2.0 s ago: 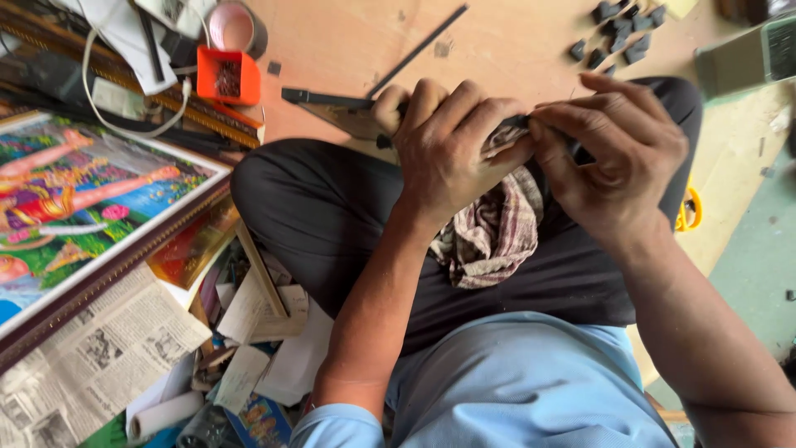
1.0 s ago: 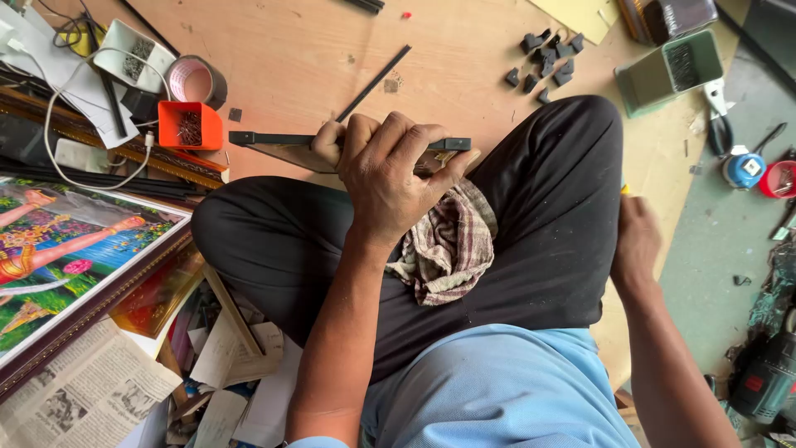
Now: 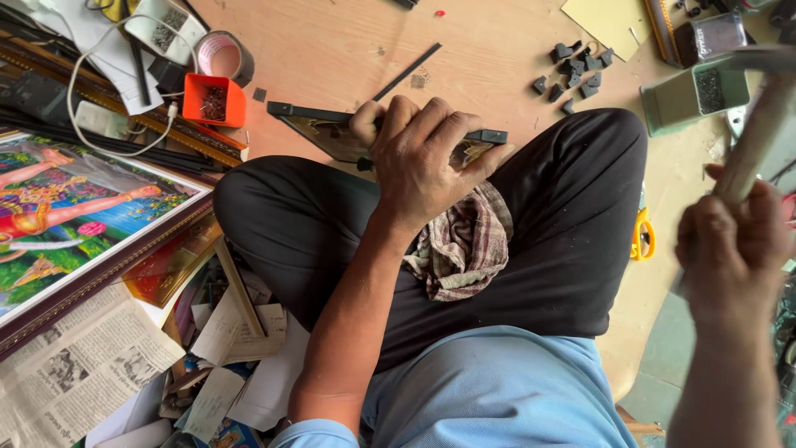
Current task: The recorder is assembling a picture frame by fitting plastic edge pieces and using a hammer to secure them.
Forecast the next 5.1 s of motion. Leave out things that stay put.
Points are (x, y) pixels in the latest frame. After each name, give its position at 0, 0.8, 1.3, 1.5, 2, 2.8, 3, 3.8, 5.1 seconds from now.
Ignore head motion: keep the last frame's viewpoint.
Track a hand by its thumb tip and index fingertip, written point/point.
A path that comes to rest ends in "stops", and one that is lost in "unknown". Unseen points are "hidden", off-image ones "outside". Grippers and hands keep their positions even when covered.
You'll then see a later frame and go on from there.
black-edged picture frame: (367, 132) (358, 131) (376, 123) (421, 120) (493, 120) (513, 87) (515, 92) (529, 85) (537, 79)
hammer with wooden handle: (750, 143) (713, 172) (700, 182) (667, 235) (640, 251) stops
left hand: (511, 141)/(479, 129) (511, 144)/(474, 130) (510, 137)/(485, 116) (455, 113)/(426, 97) (392, 141)/(386, 125) (431, 122)/(421, 109) (434, 128)/(427, 114) (428, 134)/(426, 121) (429, 140)/(427, 126)
right hand: (713, 201)/(717, 182) (623, 212)/(609, 163) (680, 222)/(695, 230) (653, 259)/(669, 256) (705, 116)/(728, 103) (716, 120)/(715, 121) (708, 124)/(701, 113) (707, 94)/(703, 96) (431, 129)/(441, 128)

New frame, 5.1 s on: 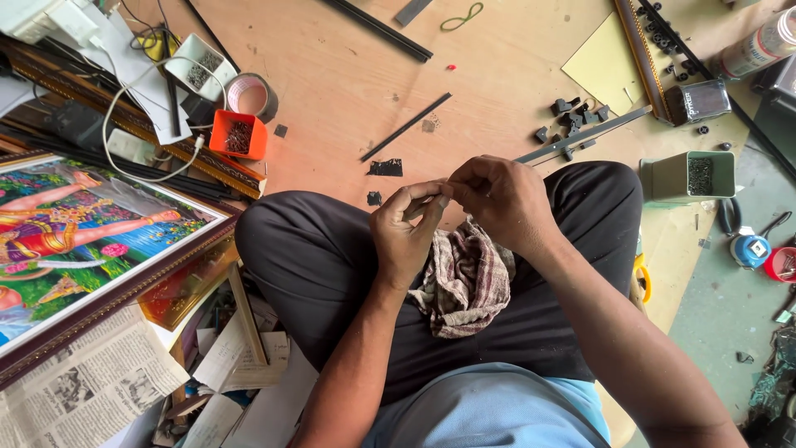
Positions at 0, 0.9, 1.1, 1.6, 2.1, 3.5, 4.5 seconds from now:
black-edged picture frame: (547, 151) (530, 159) (539, 155) (536, 159) (530, 166) (537, 159) (551, 149)
hammer with wooden handle: (636, 294) (636, 294) (637, 287) (645, 284) (557, 220) (481, 212) (689, 216)
left hand: (444, 198)/(442, 185) (440, 199)/(438, 190) (440, 197)/(438, 189) (438, 198)/(436, 190) (441, 198)/(439, 193) (436, 196)/(433, 182) (462, 176)/(452, 161)
right hand: (447, 189)/(456, 187) (652, 261)/(659, 255) (627, 291)/(639, 276) (638, 285)/(646, 272) (580, 258)/(590, 229) (546, 241)/(539, 209) (666, 260)/(676, 243)

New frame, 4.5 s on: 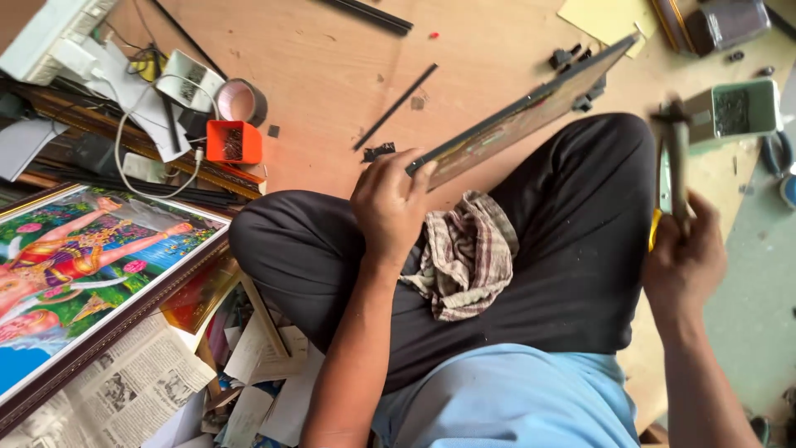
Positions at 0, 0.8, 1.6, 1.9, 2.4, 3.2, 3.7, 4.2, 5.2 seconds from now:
black-edged picture frame: (516, 122) (389, 125) (369, 151) (349, 144) (355, 147) (342, 141) stops
hammer with wooden handle: (678, 174) hidden hidden hidden hidden hidden hidden hidden (627, 294)
black plastic corner piece: hidden hidden hidden hidden hidden (535, 103) (527, 102) (468, 134) (458, 145)
left hand: (430, 162)/(418, 148) (331, 130)/(317, 112) (418, 163)/(397, 139) (477, 171)/(446, 129) (484, 160)/(444, 138) (476, 167)/(436, 121) (472, 160)/(433, 139) (473, 158)/(429, 143) (467, 157)/(457, 123)
right hand: (669, 222)/(679, 202) (638, 118)/(640, 102) (573, 100)/(576, 97) (568, 95)/(572, 87) (552, 90)/(555, 90) (514, 111)/(535, 108) (530, 97)/(520, 98) (468, 139)/(463, 125) (487, 145)/(483, 102)

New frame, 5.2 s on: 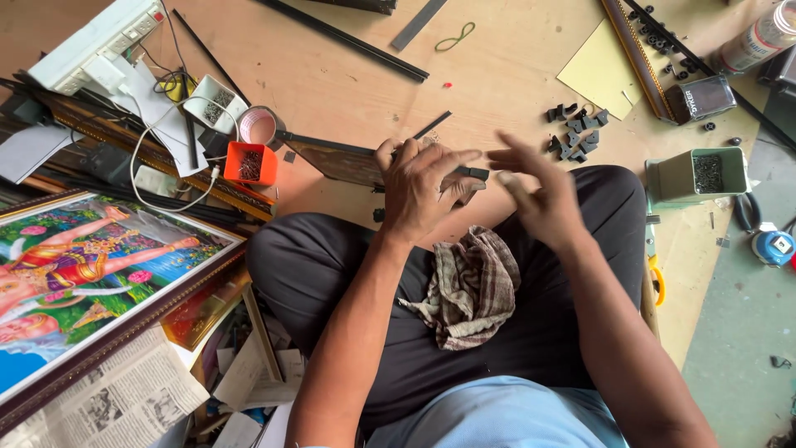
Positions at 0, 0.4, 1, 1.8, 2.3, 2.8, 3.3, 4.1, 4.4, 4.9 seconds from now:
black-edged picture frame: (367, 162) (365, 164) (365, 165) (364, 165) (357, 171) stops
hammer with wooden handle: (649, 311) (649, 311) (649, 311) (649, 311) (649, 311) (649, 311) (649, 311) (649, 311) (649, 311) (632, 282)
black plastic corner piece: (475, 174) (475, 175) (474, 177) (475, 175) (469, 179) (468, 184) stops
left hand: (482, 186)/(475, 154) (474, 181)/(471, 162) (470, 185)/(471, 166) (470, 183)/(470, 164) (491, 196)/(455, 175) (484, 193)/(462, 172) (478, 190)/(461, 178) (485, 195)/(465, 179) (479, 196)/(456, 178) (480, 193)/(455, 179)
right hand: (500, 176)/(499, 137) (694, 168)/(687, 156) (701, 182)/(700, 178) (675, 167)/(671, 160) (521, 166)/(528, 164) (481, 178)/(485, 175) (470, 181)/(476, 177) (532, 188)/(530, 183) (654, 256)/(654, 238) (650, 273)/(661, 259)

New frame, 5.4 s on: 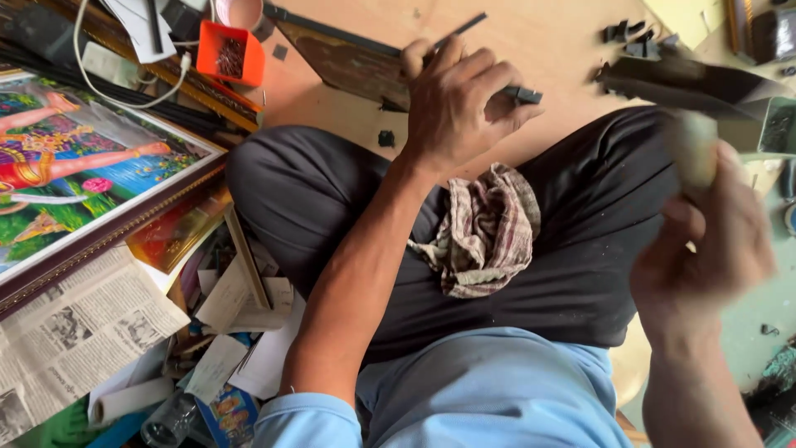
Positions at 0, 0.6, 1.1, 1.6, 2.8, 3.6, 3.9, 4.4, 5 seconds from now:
black-edged picture frame: (386, 71) (393, 66) (386, 62) (399, 60) (394, 59) (530, 72) (571, 79) (540, 89) (560, 85)
hammer with wooden handle: (694, 143) (790, 115) (683, 234) (689, 270) (689, 270) (689, 270) (689, 270) hidden hidden
black plastic corner piece: (527, 96) (527, 96) (524, 93) (534, 96) (526, 97) (489, 84) (474, 79) (476, 81) hidden
left hand: (544, 112)/(512, 88) (544, 104)/(519, 81) (529, 106)/(514, 77) (528, 105)/(525, 81) (521, 106)/(519, 81) (442, 69)/(426, 62) (488, 86)/(479, 80) (474, 94)/(480, 65) (468, 84)/(479, 59)
right hand: (680, 193)/(685, 154) (730, 201)/(740, 161) (669, 249)/(691, 239) outside/(792, 127) (773, 115)/(773, 112) outside outside (556, 58)/(567, 52) (485, 74)/(490, 58)

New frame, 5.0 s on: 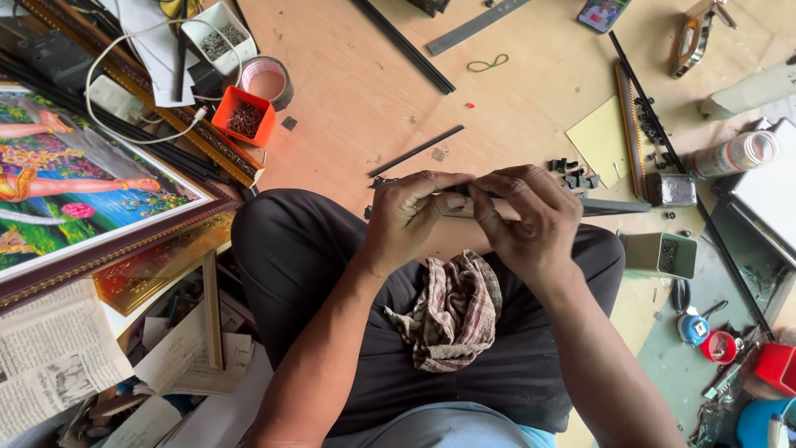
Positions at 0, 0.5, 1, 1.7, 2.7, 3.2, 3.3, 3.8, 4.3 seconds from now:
black-edged picture frame: (535, 207) (562, 202) (555, 211) (558, 218) (545, 220) (554, 216) (554, 218) (422, 203) (414, 166)
hammer with wooden handle: hidden hidden hidden (742, 328) (642, 295) (543, 299) (580, 287) (663, 318) (655, 349)
left hand: (461, 193)/(470, 175) (470, 194)/(467, 184) (466, 195)/(465, 192) (469, 197)/(469, 196) (468, 201)/(468, 194) (463, 201)/(462, 184) (464, 201)/(464, 183) (346, 146)/(350, 138) (540, 233)/(506, 192)
right hand: (475, 188)/(482, 178) (480, 202)/(477, 184) (622, 295)/(641, 274) (693, 334)/(691, 330) (647, 316)/(661, 276) (608, 289)/(597, 252) (634, 300)/(627, 261) (643, 351)/(659, 351) (630, 235)/(634, 226)

